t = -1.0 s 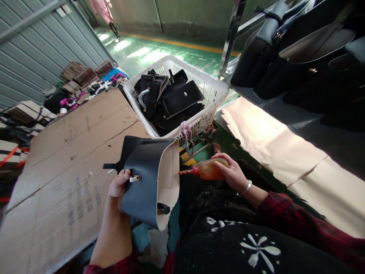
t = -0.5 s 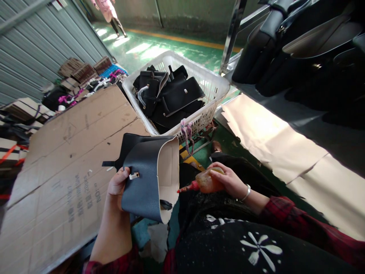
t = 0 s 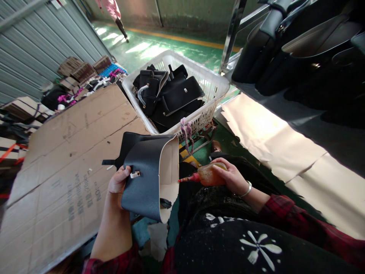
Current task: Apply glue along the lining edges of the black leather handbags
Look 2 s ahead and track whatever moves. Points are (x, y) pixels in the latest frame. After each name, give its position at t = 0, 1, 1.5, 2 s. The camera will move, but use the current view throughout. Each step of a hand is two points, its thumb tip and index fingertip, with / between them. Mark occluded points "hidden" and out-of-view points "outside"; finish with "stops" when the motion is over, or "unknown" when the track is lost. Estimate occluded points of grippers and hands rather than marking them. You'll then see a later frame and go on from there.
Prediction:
black leather handbag: (147, 175) (145, 163) (144, 156) (146, 157)
glue bottle with red nozzle: (209, 175) (209, 181) (215, 162) (208, 146)
right hand: (212, 167)/(212, 167) (213, 168)/(211, 170) (223, 152)/(219, 154) (211, 137)/(211, 138)

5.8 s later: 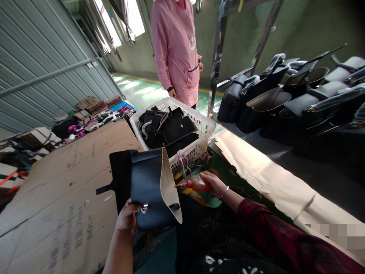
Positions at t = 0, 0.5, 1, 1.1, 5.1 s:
glue bottle with red nozzle: (200, 183) (203, 191) (201, 183) (201, 184) hidden

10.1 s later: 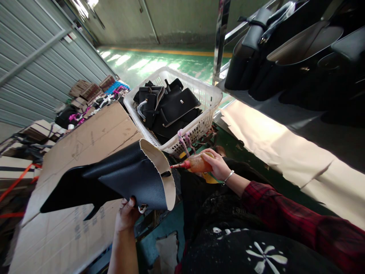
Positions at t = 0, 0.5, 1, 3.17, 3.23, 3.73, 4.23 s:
glue bottle with red nozzle: (199, 163) (198, 166) (199, 163) (201, 170) (201, 171) (206, 176) (205, 183)
left hand: (135, 195)/(136, 187) (134, 196)/(134, 188) (134, 196)/(134, 193) (136, 199)/(136, 197) (136, 199)/(136, 196) (137, 200)/(135, 202) (137, 203)/(137, 198)
right hand: (201, 155)/(202, 156) (200, 157)/(200, 157) (200, 156)/(201, 156) (201, 161)/(202, 161) (201, 162)/(203, 162) (205, 166)/(206, 167) (204, 173)/(204, 174)

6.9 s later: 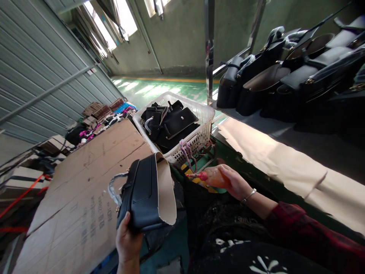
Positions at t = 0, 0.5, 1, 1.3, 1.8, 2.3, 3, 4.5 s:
black leather handbag: (146, 194) (149, 199) (149, 201) (150, 201) (149, 201) (150, 201) (150, 199) (150, 198)
glue bottle with red nozzle: (216, 177) (199, 161) (193, 160) (195, 161) (195, 162) (194, 161) (196, 171) (199, 173)
left hand: (131, 214)/(129, 213) (134, 218)/(134, 213) (137, 223)/(134, 218) (136, 220)/(134, 218) (136, 221)/(133, 217) (138, 224)/(132, 219) (134, 213)/(137, 213) (138, 218)/(135, 216)
right hand: (219, 166)/(217, 170) (199, 153)/(202, 155) (193, 152)/(197, 154) (194, 153)/(196, 156) (194, 154)/(197, 157) (193, 153)/(196, 156) (195, 160)/(197, 163) (197, 163)/(200, 166)

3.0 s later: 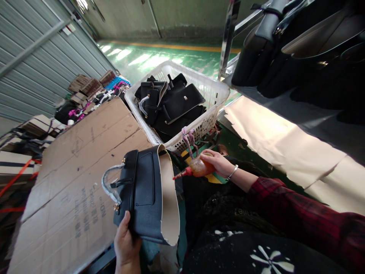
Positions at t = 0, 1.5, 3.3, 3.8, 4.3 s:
glue bottle with red nozzle: (200, 167) (203, 170) (210, 193) (213, 188) (212, 187)
right hand: (200, 155)/(201, 157) (202, 159)/(204, 160) (208, 181)/(209, 181) (214, 179)/(215, 177) (212, 178)/(213, 175)

